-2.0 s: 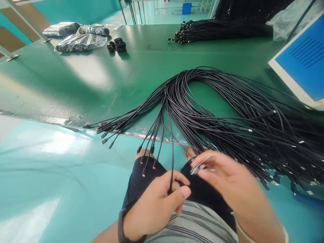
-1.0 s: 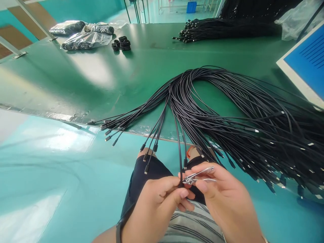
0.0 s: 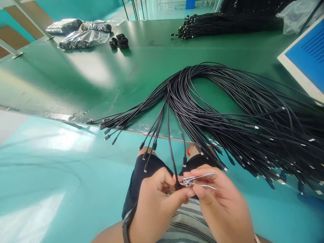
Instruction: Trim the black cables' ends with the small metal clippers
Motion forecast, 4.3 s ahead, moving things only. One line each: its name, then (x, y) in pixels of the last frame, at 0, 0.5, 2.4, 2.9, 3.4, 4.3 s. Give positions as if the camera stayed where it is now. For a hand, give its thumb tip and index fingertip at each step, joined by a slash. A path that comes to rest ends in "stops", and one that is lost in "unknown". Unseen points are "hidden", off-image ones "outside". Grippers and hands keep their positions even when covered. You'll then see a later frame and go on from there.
small metal nail clippers: (197, 180) (194, 180) hidden hidden (286, 167) (205, 145)
black cable with plug: (171, 147) (169, 146) (176, 136) (176, 136) (176, 136) (180, 142)

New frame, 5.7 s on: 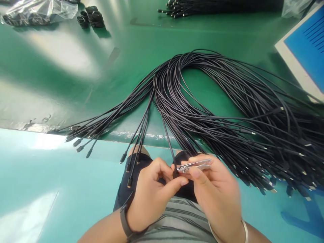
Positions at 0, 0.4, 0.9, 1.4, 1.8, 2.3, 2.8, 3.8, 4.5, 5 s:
small metal nail clippers: (192, 166) (189, 172) (215, 148) (176, 145) (176, 144) (178, 143) (172, 146) (185, 151) (171, 177) (180, 178)
black cable with plug: (170, 144) (176, 147) hidden hidden hidden hidden hidden hidden hidden hidden
small bunch of black cables: (142, 127) (142, 127) (145, 133) (154, 131) (157, 131) (156, 130) (153, 130) (157, 139) (156, 147) (158, 146)
left hand: (183, 177)/(169, 182) (186, 197)/(177, 188) (141, 157)/(145, 160) (163, 160)/(166, 159) (167, 158)/(168, 159) (162, 159)/(166, 161) (167, 159)/(162, 161) (160, 173)/(166, 164) (162, 191)/(164, 194) (169, 196)/(166, 195)
right hand: (191, 166)/(191, 162) (184, 176)/(181, 173) (208, 150)/(211, 147) (174, 141)/(174, 142) (174, 140)/(174, 140) (177, 141)/(177, 140) (168, 145)/(170, 143) (180, 153)/(180, 150) (168, 178)/(168, 174) (180, 177)/(177, 175)

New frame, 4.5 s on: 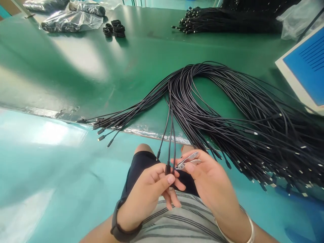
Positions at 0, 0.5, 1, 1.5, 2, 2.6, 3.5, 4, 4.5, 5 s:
small metal nail clippers: (187, 161) (194, 162) (195, 164) (202, 163) (194, 166) (194, 160) stops
left hand: (178, 172)/(178, 177) (186, 175)/(181, 177) (189, 175)/(184, 177) (187, 178)/(191, 181) (192, 175)/(175, 179) (181, 164)/(190, 169) (183, 166)/(189, 175) (182, 167)/(189, 174) (187, 168)/(174, 173) (188, 168)/(174, 173)
right hand: (185, 161)/(184, 159) (194, 160)/(192, 160) (193, 163)/(191, 162) (202, 162)/(200, 160) (191, 165)/(192, 163) (191, 160)/(190, 159) (191, 154)/(190, 154) (188, 155)/(187, 156) (192, 155)/(191, 156) (188, 154)/(189, 156)

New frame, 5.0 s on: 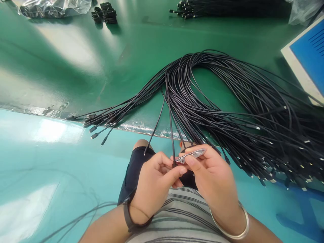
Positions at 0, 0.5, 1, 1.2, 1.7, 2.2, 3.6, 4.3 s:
small metal nail clippers: (189, 157) (207, 147) (195, 147) (190, 142) (186, 142) (188, 143) (194, 144) (192, 145)
black cable with plug: (156, 126) (155, 124) (169, 124) (170, 123) (170, 120) (172, 119) (174, 123) (173, 123)
left hand: (185, 166)/(171, 172) (142, 146)/(142, 148) (172, 154)/(175, 150) (176, 156)/(177, 153) (173, 153)/(178, 150) (174, 155)/(180, 151) (181, 158)/(180, 154) (184, 160)/(172, 158)
right hand: (185, 152)/(186, 153) (201, 148)/(200, 146) (191, 147)/(191, 144) (184, 143)/(183, 139) (184, 141)/(185, 138) (185, 140)/(186, 138) (192, 142)/(192, 140) (189, 143)/(189, 142)

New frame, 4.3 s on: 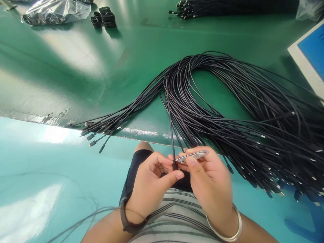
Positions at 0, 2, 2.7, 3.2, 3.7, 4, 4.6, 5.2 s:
small metal nail clippers: (191, 157) (275, 168) (179, 160) (184, 176) (175, 138) (181, 130) (181, 130) (178, 132)
black cable with plug: (172, 133) (170, 146) hidden hidden hidden hidden hidden hidden
thick bunch of black cables: (124, 113) (124, 113) (140, 124) (151, 128) (153, 125) (155, 121) (157, 121) (155, 123)
left hand: (183, 172)/(171, 170) (102, 159)/(88, 132) (134, 148)/(131, 154) (153, 150)/(153, 158) (164, 146)/(166, 147) (169, 144)/(169, 147) (171, 144)/(169, 151) (172, 144)/(170, 147)
right hand: (188, 156)/(188, 154) (270, 170)/(262, 156) (178, 159)/(169, 147) (192, 170)/(175, 165) (175, 138)/(177, 131) (178, 130)/(179, 129) (178, 128)/(180, 128) (177, 131)/(178, 132)

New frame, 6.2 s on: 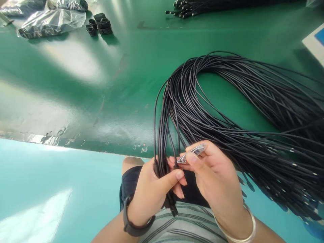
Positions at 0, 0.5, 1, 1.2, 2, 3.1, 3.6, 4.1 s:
small metal nail clippers: (190, 155) (193, 156) (188, 164) (187, 159) (189, 157) (182, 156) stops
left hand: (185, 169)/(178, 171) (170, 162)/(172, 158) (179, 172)/(171, 171) (184, 172)/(175, 168) (183, 171)/(174, 167) (175, 166)/(176, 168) stops
right hand: (188, 152)/(191, 158) (188, 158)/(188, 157) (186, 166)/(186, 162) (185, 159)/(185, 157) (185, 154)/(186, 155) (179, 154)/(182, 155) (179, 152)/(181, 156) (178, 152)/(181, 155)

